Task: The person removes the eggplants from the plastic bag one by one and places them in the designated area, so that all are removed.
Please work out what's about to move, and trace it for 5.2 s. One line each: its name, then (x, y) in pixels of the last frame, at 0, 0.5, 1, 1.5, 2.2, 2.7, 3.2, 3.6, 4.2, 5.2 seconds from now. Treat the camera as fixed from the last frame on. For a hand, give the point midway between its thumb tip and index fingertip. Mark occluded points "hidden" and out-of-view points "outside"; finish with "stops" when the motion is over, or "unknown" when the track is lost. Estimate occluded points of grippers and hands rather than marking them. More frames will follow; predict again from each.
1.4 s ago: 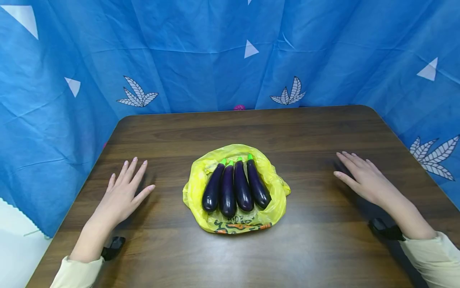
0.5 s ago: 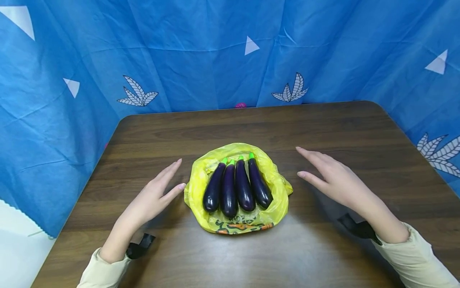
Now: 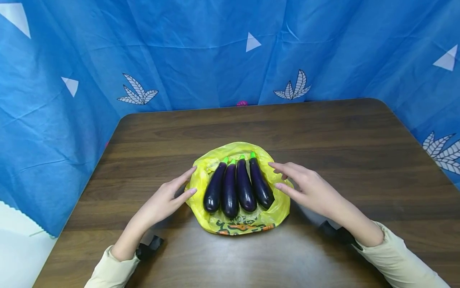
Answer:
purple eggplant: (260, 184) (260, 184) (256, 183) (253, 183) (252, 181) (270, 158) (291, 151) stops
right hand: (274, 178) (261, 186) (256, 187) (255, 187) (256, 183) (275, 159) (296, 153) (297, 156) (297, 155) (301, 154)

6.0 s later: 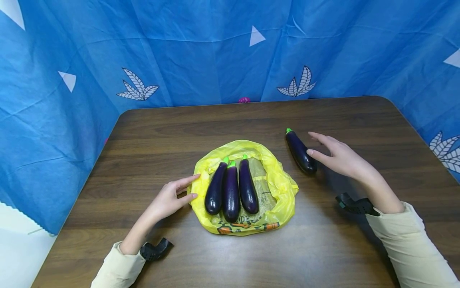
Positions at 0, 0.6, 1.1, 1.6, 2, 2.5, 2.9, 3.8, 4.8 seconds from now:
purple eggplant: (248, 187) (248, 187) (248, 187) (248, 187) (246, 187) (244, 185) (242, 183) (241, 178) (241, 176)
right hand: (310, 143) (286, 150) (262, 172) (252, 186) (244, 188) (242, 188) (242, 187) (245, 184) (246, 183)

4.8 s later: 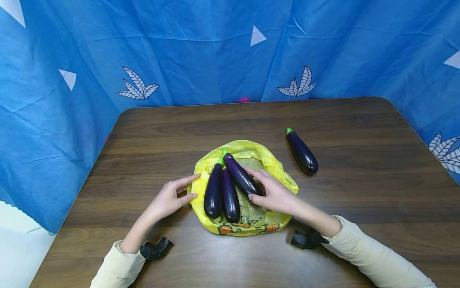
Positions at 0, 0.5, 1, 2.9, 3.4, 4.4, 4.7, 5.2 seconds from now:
purple eggplant: (242, 176) (248, 166) (272, 148) (316, 146) stops
right hand: (247, 182) (254, 173) (279, 155) (322, 150) (322, 150) (307, 144) (284, 155) (244, 182)

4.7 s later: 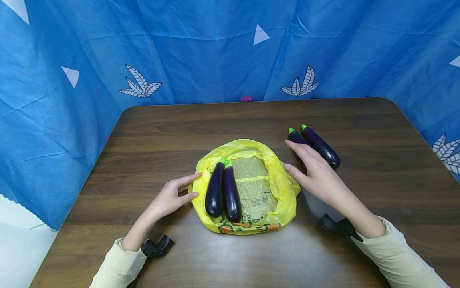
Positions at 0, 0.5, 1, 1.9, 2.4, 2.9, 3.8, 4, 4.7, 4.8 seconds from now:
purple eggplant: (231, 194) (231, 194) (231, 194) (230, 190) (228, 188) (229, 185) (237, 177) (239, 175) (254, 165) (258, 163)
right hand: (286, 154) (245, 182) (232, 191) (225, 196) (225, 195) (229, 192) (242, 183) (245, 182) (260, 172) (264, 171)

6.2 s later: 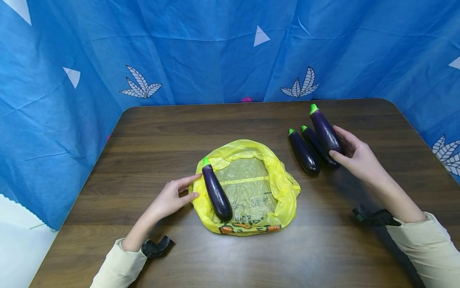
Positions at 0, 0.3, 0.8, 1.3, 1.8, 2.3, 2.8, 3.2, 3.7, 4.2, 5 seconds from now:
purple eggplant: (326, 134) (338, 130) (335, 135) (333, 141) (332, 141) (335, 143) stops
right hand: (333, 139) (345, 135) (344, 141) (341, 144) (341, 142) (350, 132) (303, 142) (251, 169) (216, 193) (212, 195) (214, 191)

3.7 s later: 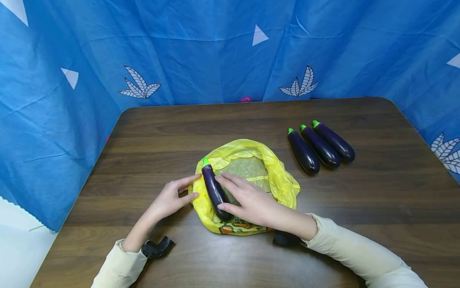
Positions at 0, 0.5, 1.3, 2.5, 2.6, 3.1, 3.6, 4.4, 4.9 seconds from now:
purple eggplant: (216, 192) (215, 191) (213, 186) (222, 180) (223, 179) (231, 176) (245, 169) (277, 149) (315, 129)
right hand: (216, 193) (212, 195) (214, 191) (222, 187) (223, 186) (232, 181) (245, 174) (280, 151) (319, 131)

